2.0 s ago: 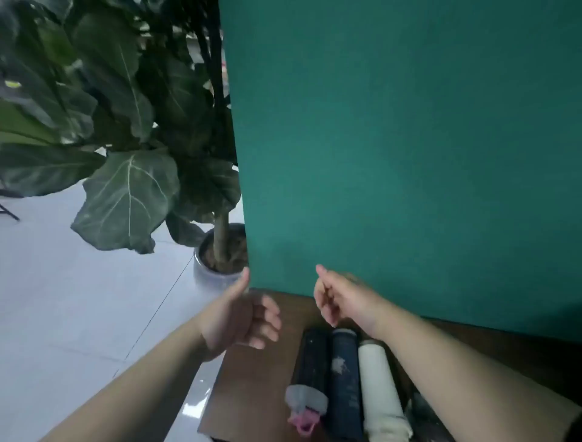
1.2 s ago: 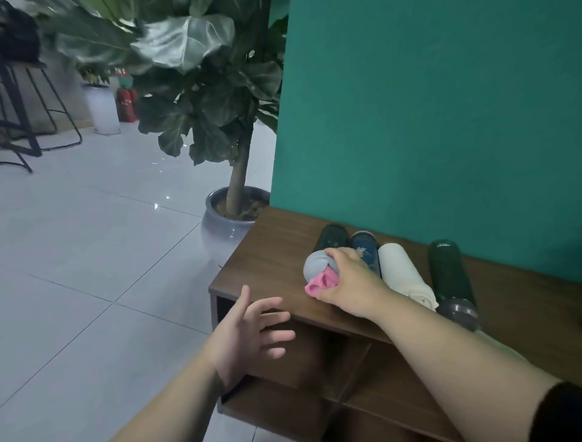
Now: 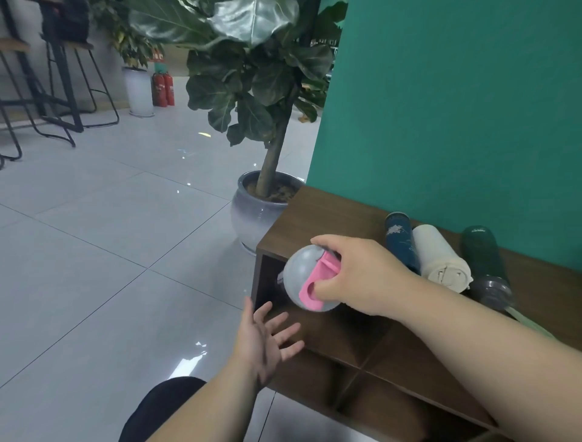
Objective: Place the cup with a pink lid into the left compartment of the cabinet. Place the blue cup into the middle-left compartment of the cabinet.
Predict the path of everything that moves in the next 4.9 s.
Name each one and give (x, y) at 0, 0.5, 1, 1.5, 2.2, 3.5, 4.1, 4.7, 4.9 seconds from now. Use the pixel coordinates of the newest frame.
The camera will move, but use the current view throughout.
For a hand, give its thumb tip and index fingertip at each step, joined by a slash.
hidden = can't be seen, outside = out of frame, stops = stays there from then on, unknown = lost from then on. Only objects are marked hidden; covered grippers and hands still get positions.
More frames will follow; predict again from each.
dark shaker cup with gray and pink lid: (307, 278) (285, 300) (287, 299) (288, 300) stops
blue patterned thermos cup: (401, 242) (401, 242) (401, 242) (401, 242) (401, 242) (370, 252) (341, 325) (344, 317) (346, 317)
left hand: (251, 296)/(275, 302) (252, 301)/(274, 327) (254, 304)/(278, 329) (257, 301)/(277, 330) (262, 304)/(288, 329) (293, 308)/(317, 325) (307, 319)/(331, 344) (306, 315)/(334, 341) (312, 315)/(336, 338)
right hand: (311, 285)/(309, 233) (285, 295)/(292, 270) (290, 291)/(294, 285) (294, 287)/(296, 288) (304, 306)/(310, 286) (380, 246)/(400, 210) (323, 333)/(349, 292) (327, 318)/(347, 301) (329, 312)/(352, 298)

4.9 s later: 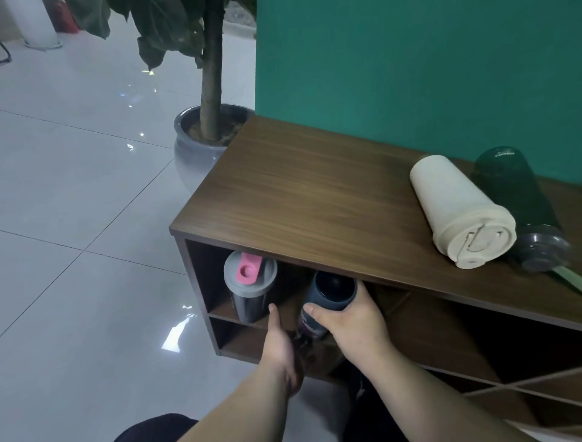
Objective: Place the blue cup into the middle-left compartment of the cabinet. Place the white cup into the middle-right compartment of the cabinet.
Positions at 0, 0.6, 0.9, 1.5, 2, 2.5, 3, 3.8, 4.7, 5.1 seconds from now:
white lidded coffee cup: (460, 211) (460, 211) (460, 211) (439, 202) (572, 294) (554, 382) (441, 344) (414, 326) (422, 326) (422, 326)
green bottle with strap: (520, 208) (520, 208) (520, 208) (520, 208) (520, 208) (520, 208) (520, 208) (520, 208) (520, 208) (530, 226)
left hand: (280, 302)/(316, 321) (284, 299)/(313, 324) (309, 317)/(346, 347) (331, 323)/(357, 351) (384, 330)/(412, 351) (394, 344)/(426, 364) (385, 339)/(407, 362) (379, 331)/(397, 340) (411, 357)/(430, 387) (415, 355)/(430, 382)
right hand: (300, 308)/(332, 273) (303, 307)/(328, 280) (355, 354)/(350, 337) (432, 248)/(491, 192) outside outside (450, 349)/(484, 315) (418, 320)/(436, 297) (546, 340)/outside (523, 275)/outside

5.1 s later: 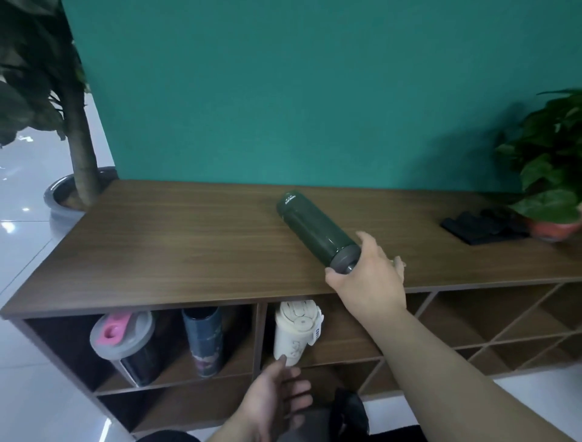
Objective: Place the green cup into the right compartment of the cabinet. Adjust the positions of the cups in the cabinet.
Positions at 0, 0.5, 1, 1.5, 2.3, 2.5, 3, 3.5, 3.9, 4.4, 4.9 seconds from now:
green bottle with strap: (319, 231) (467, 334) (422, 363) (379, 327) (365, 318) (365, 319) (364, 319) (362, 322) (362, 322) (359, 323) (357, 327)
left hand: (289, 357)/(308, 377) (306, 358)/(330, 365) (343, 361)/(367, 374) (334, 349)/(357, 372) (331, 338)/(342, 355) (331, 338)/(342, 356) (332, 337)/(339, 355) (350, 336)/(352, 334) (360, 317)/(353, 309) (365, 318)/(354, 311) (287, 356)/(298, 360)
right hand: (325, 267)/(358, 231) (468, 318)/(526, 276) (391, 381)/(422, 319) (365, 331)/(386, 304) (354, 314)/(372, 301) (354, 313)/(371, 302) (353, 312)/(371, 302) (367, 331)/(390, 300) (369, 329)/(381, 303) (364, 333)/(377, 307) (333, 368)/(327, 342)

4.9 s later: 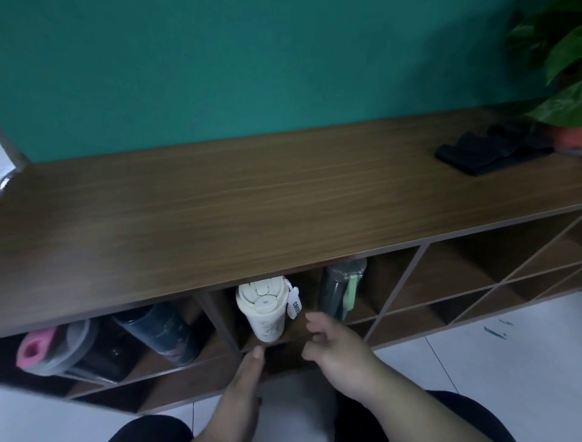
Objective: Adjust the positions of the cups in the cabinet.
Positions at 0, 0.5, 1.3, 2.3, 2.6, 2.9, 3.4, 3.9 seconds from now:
dark shaker cup with gray and pink lid: (77, 352) (77, 352) (77, 352) (77, 352) (77, 352) (77, 352) (56, 358) outside
blue patterned thermos cup: (158, 333) (158, 333) (158, 333) (147, 337) (144, 339) (136, 329) stops
left hand: (259, 337)/(273, 338) (227, 324)/(241, 297) (213, 342)/(233, 348) (101, 339)/(135, 312) (99, 340)/(131, 318) (48, 367)/(100, 366) outside/(5, 367) outside/(7, 363)
right hand: (302, 351)/(300, 317) (274, 323)/(267, 282) (243, 383)/(249, 364) (137, 366)/(167, 306) (137, 369)/(175, 308) (87, 420)/(119, 361) (21, 379)/(41, 334) (48, 389)/(70, 338)

